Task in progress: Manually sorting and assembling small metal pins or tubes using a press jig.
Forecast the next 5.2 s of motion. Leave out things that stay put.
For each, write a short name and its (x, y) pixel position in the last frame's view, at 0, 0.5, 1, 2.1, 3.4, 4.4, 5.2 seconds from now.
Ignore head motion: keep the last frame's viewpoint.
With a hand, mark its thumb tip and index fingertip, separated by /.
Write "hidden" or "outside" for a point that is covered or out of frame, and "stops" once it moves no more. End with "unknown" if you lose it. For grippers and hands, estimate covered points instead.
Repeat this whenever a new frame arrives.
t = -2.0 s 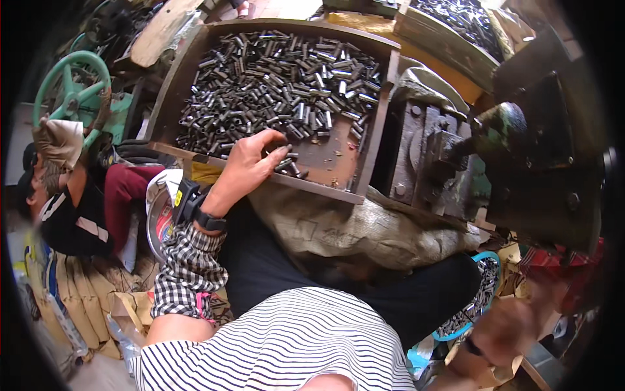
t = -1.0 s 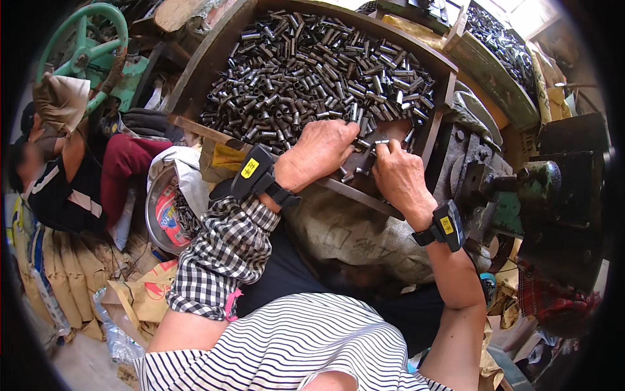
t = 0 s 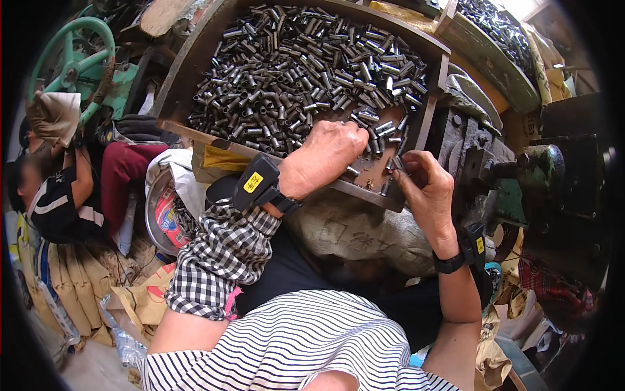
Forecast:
short metal tube: (398, 163) (407, 163) (413, 162) (380, 213) (337, 143) hidden (359, 162)
short metal tube: hidden hidden hidden hidden hidden (390, 154) (380, 172)
left hand: (354, 147)/(354, 141) (359, 129)/(359, 120) (362, 148)/(371, 143) (349, 200)/(363, 199) (340, 141)/(352, 132) (351, 164)/(344, 150) (373, 169)/(374, 173)
right hand: (400, 174)/(408, 159) (413, 170)/(407, 153) (414, 165)/(413, 152) (398, 212)/(397, 208) (403, 135)/(404, 128) (395, 160)/(402, 148) (384, 181)/(384, 174)

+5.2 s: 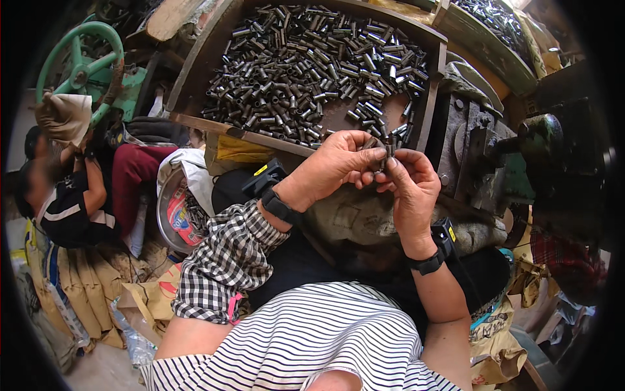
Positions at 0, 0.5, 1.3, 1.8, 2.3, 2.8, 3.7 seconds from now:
short metal tube: (369, 144) (366, 145) (370, 154) hidden hidden hidden (361, 155)
short metal tube: (390, 152) (403, 166) (394, 175) (392, 184) (371, 136) (371, 142) (372, 153)
short metal tube: hidden hidden hidden hidden hidden (393, 136) (408, 175)
left hand: (383, 148)/(384, 154) (382, 153)/(382, 155) (382, 161)/(383, 164) (395, 189)/(392, 175) (371, 146)/(380, 134) (374, 140)/(363, 131) (384, 164)/(390, 158)
right hand: (394, 161)/(393, 155) (413, 168)/(408, 163) (410, 175)/(405, 173) (405, 185)/(407, 176) (402, 136)/(406, 127) (400, 135)/(399, 133) (415, 181)/(410, 175)

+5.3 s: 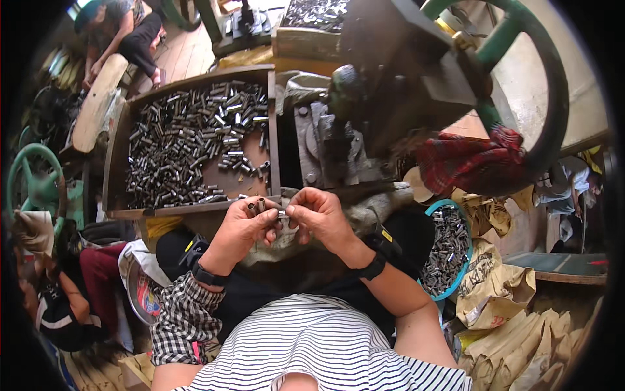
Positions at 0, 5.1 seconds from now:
green press handwheel with red cloth: (503, 112) (464, 160)
left hand: (274, 210)/(279, 210) (185, 206)/(180, 196)
right hand: (289, 208)/(289, 210) (496, 192)/(511, 169)

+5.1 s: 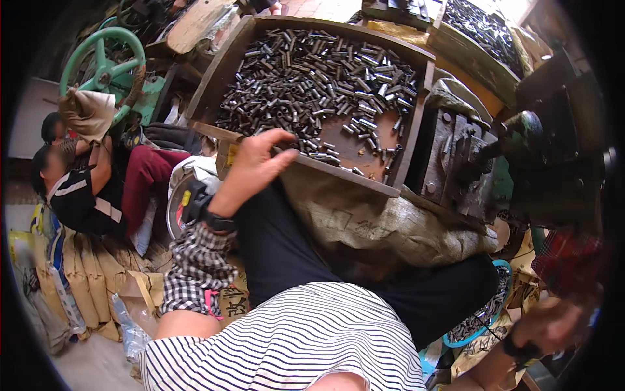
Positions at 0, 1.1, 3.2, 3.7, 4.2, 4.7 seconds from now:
short metal tube: hidden (387, 155) (372, 160) (331, 119) (347, 125) (364, 132)
green press handwheel with red cloth: (569, 259) (557, 252) stops
left hand: (295, 153)/(293, 140) (353, 141)/(348, 132) (370, 161)/(378, 152) (340, 128)/(344, 123) (343, 143)/(342, 136) (364, 136)/(368, 138)
right hand: (571, 295)/(587, 285) (390, 157)/(392, 146) (383, 152)/(387, 157) (399, 128)/(399, 126) (382, 151)/(392, 145) (387, 153)/(386, 152)

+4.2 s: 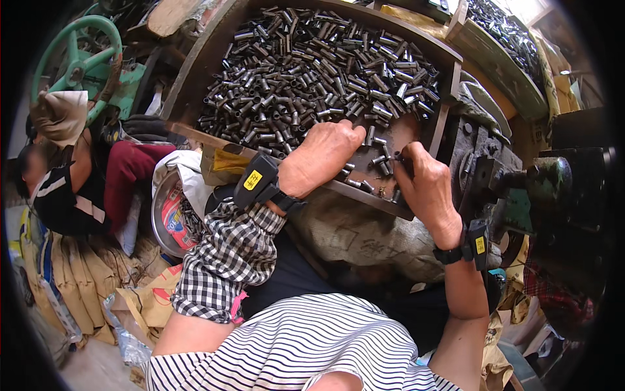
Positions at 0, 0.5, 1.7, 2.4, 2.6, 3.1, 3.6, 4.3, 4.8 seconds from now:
short metal tube: (361, 130) (381, 140) hidden (347, 124) hidden hidden hidden (387, 144) (384, 140)
short metal tube: (398, 156) (396, 168) (406, 164) hidden hidden hidden hidden (396, 146) (392, 141)
left hand: (350, 145)/(350, 138) (380, 146)/(385, 149) (397, 160)/(399, 162) (359, 124)/(365, 118) (361, 148)/(363, 139) (351, 167)/(348, 160) (373, 157)/(367, 146) (406, 162)/(405, 157) (402, 151)/(405, 151)
right hand: (397, 163)/(410, 158) (406, 169)/(404, 166) (413, 166)/(418, 166) (407, 135)/(408, 131) (383, 137)/(388, 135) (379, 132)/(388, 126) (414, 175)/(417, 157) (437, 166)/(434, 166) (434, 164)/(431, 167)

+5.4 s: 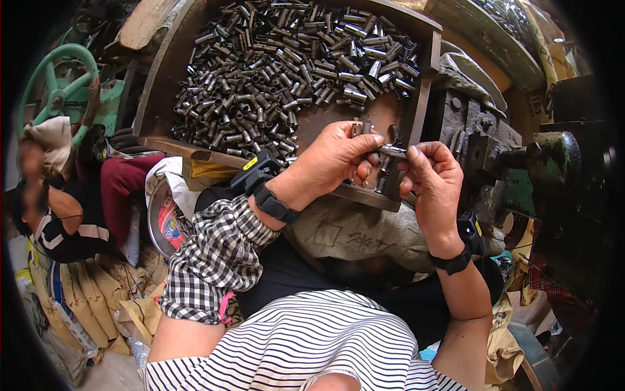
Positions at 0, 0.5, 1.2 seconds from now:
short metal tube: (355, 129) (365, 136) (289, 149)
short metal tube: (366, 128) (375, 135) (301, 148)
short metal tube: (394, 152) (395, 153) (341, 155)
green press handwheel with red cloth: (564, 282) (588, 259) hidden
left hand: (379, 137)/(381, 141) (385, 144)/(388, 149) (329, 156)/(332, 150)
right hand: (415, 149)/(413, 152) (408, 151)/(409, 154) (567, 318)/(576, 311)

